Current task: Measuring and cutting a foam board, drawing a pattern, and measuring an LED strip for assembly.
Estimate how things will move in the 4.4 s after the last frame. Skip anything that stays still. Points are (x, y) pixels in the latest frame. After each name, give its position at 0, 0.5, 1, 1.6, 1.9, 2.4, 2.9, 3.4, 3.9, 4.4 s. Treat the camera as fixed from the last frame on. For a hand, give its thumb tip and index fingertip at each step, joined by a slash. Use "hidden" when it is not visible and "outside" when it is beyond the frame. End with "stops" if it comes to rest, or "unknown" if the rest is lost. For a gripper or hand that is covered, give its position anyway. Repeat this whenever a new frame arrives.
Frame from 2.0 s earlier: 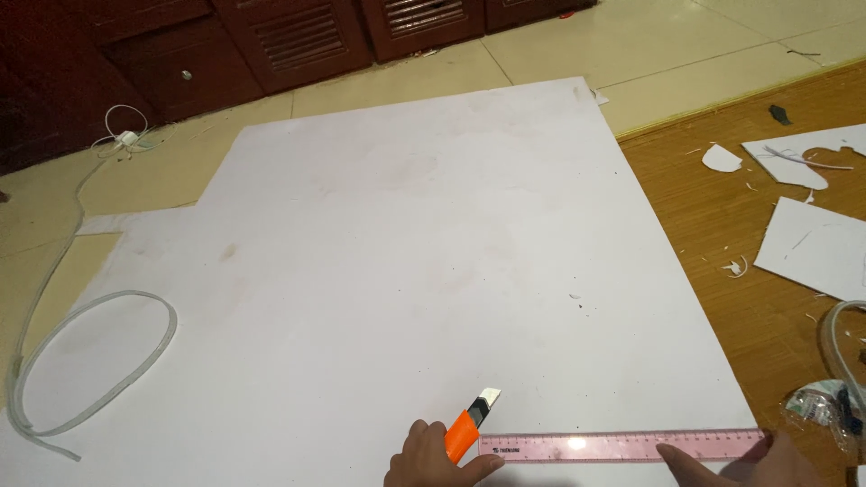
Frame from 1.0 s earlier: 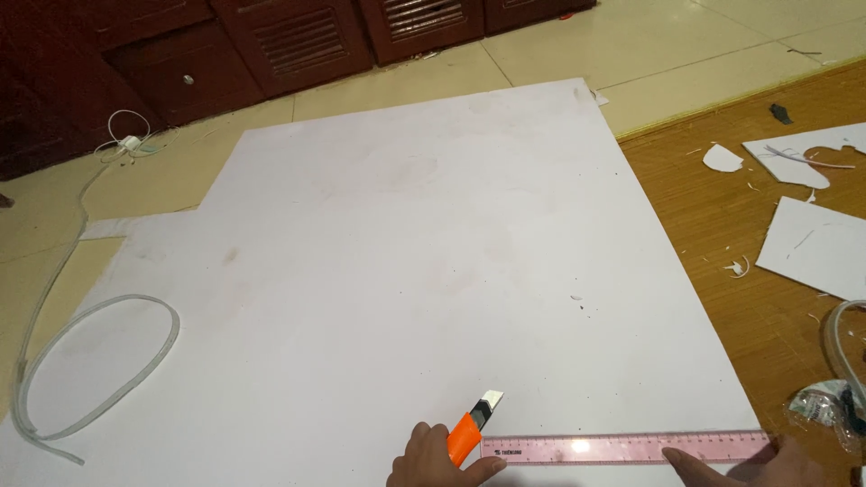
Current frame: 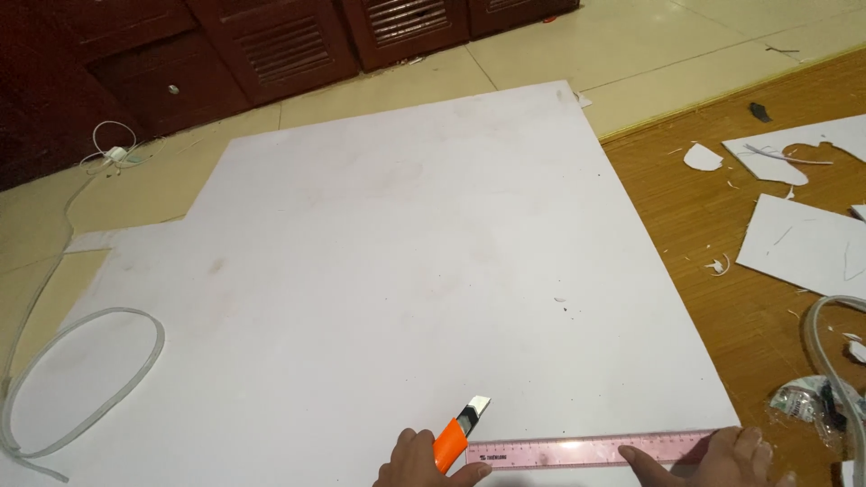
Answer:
orange utility knife: (451, 441) (548, 432) (584, 442) (594, 442) (600, 442) (601, 446) (596, 443) (582, 444) (582, 442) (550, 449)
left hand: (488, 461)/(436, 456) (553, 439)/(531, 441) (567, 471)/(558, 452) (585, 464)/(570, 447) (593, 461)/(574, 445) (575, 460)/(570, 451) (556, 478)/(565, 455) (545, 473)/(549, 457) (541, 467)/(545, 454) (500, 478)/(516, 456)
right hand: (625, 447)/(702, 466) (619, 441)/(701, 449) (619, 442)/(701, 437) (602, 449)/(713, 425) (599, 451)/(717, 424) (597, 447)/(712, 429) (592, 447)/(710, 427) (597, 446)/(718, 427) stops

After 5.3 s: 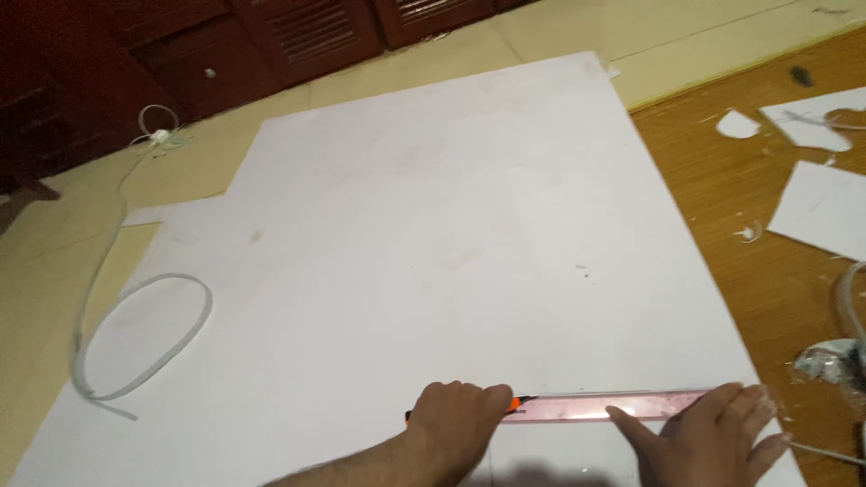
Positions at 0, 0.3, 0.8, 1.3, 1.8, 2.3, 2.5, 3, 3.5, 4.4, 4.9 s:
orange utility knife: (509, 403) (495, 409) (513, 420) (475, 388) (473, 386) (464, 378) (464, 378) (466, 377) (473, 374) (549, 412) (519, 412)
left hand: (468, 425)/(475, 412) (463, 418)/(466, 410) (503, 427)/(491, 414) (497, 429)/(468, 397) (496, 420)/(462, 399) (498, 416)/(461, 394) (500, 416)/(462, 396) (499, 414)/(462, 395) (505, 420)/(466, 390) (522, 421)/(517, 420) (495, 415)/(490, 419)
right hand: (610, 409)/(732, 389) (616, 410)/(740, 393) (608, 412)/(733, 394) (602, 412)/(717, 386) (607, 412)/(717, 388) (604, 416)/(716, 388) (605, 409)/(715, 386) (604, 405)/(710, 378) (599, 409)/(704, 363) (596, 409)/(696, 359) (597, 409)/(697, 360)

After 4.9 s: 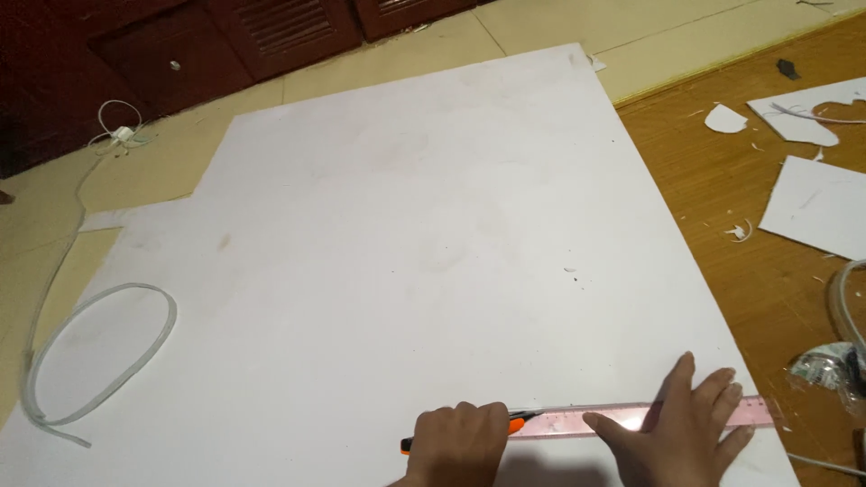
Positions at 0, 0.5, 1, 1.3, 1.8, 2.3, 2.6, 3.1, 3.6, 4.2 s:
orange utility knife: (510, 425) (494, 434) (530, 429) (528, 428) (515, 428) (473, 424) (470, 426) (478, 425) (489, 422) (480, 427)
left hand: (485, 428)/(480, 432) (483, 438)/(464, 436) (527, 439)/(493, 432) (517, 428)/(489, 437) (484, 416)/(480, 431) (458, 438)/(451, 435) (442, 443)/(441, 442) (446, 448)/(438, 443) (443, 459)/(437, 446) (433, 451)/(428, 439)

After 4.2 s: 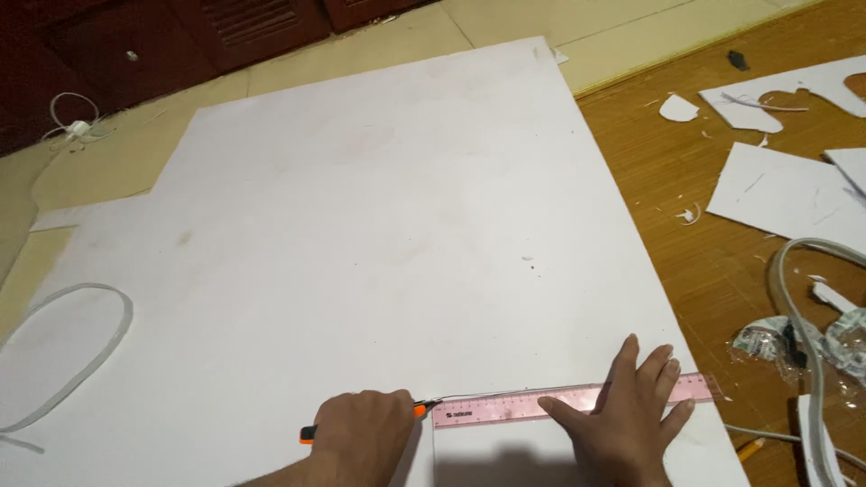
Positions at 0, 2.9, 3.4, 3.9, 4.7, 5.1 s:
orange utility knife: (413, 411) (283, 476) stops
pink plastic ruler: (575, 402) outside stops
small rectangular white foam board piece: hidden (572, 457) (572, 443) (572, 451) (572, 480) (585, 483)
right hand: (544, 403)/(631, 349) (695, 457)/(741, 474) (740, 449)/(726, 451) unknown

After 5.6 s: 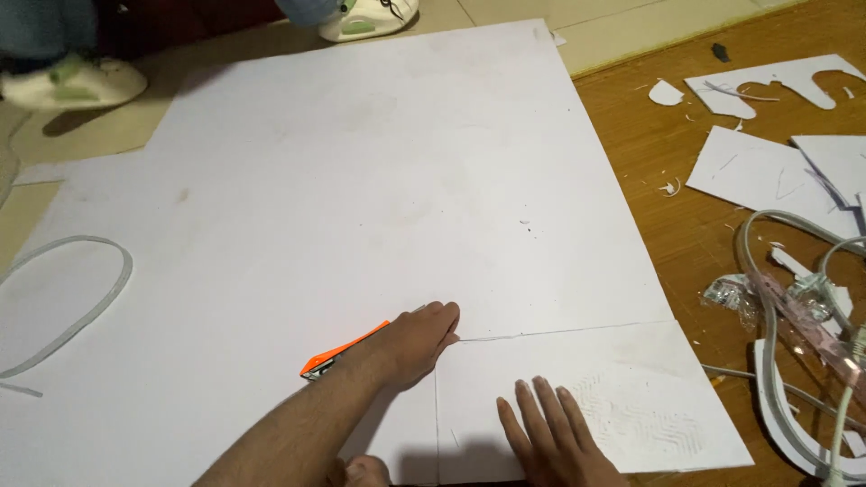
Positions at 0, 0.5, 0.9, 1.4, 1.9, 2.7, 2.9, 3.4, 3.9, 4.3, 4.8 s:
small rectangular white foam board piece: (576, 400) (577, 398) (574, 400) (572, 400) (571, 402) (565, 405) (565, 399) (569, 397) (565, 394) (564, 391) (578, 379)
left hand: (447, 335)/(441, 336) (442, 337)/(436, 339) (441, 335)/(435, 341) (445, 333)/(440, 335) (445, 333)/(438, 340) (468, 344)/(449, 354) (472, 338)/(458, 351) (481, 317)/(468, 328) (479, 345)/(457, 351) (503, 339)/(474, 327) (522, 315)/(492, 305)
right hand: (523, 440)/(501, 404) (526, 447)/(504, 409) (527, 450)/(507, 412) (476, 441)/(459, 408) (475, 442)/(467, 411) (559, 366)/(574, 316) (603, 329)/(603, 299) (620, 327)/(599, 304) (597, 317)/(629, 244) (596, 316)/(640, 250) (594, 316)/(643, 248)

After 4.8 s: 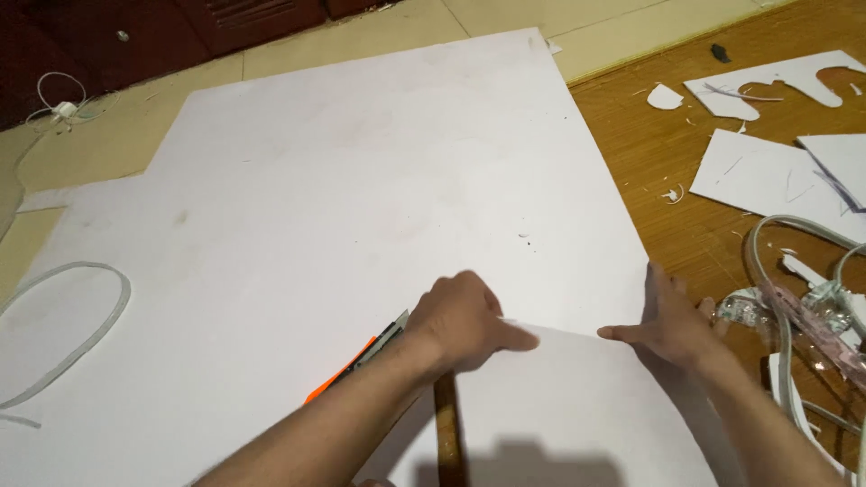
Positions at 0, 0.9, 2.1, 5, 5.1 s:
small rectangular white foam board piece: (582, 410) (501, 406) (401, 418) (452, 453) (447, 456)
left hand: (520, 346)/(489, 335) (374, 418)/(356, 420) outside unknown
right hand: (598, 336)/(647, 264) (720, 348)/(731, 335) (530, 410)/(533, 415) (536, 468)/(579, 466) (527, 473)/(570, 461)

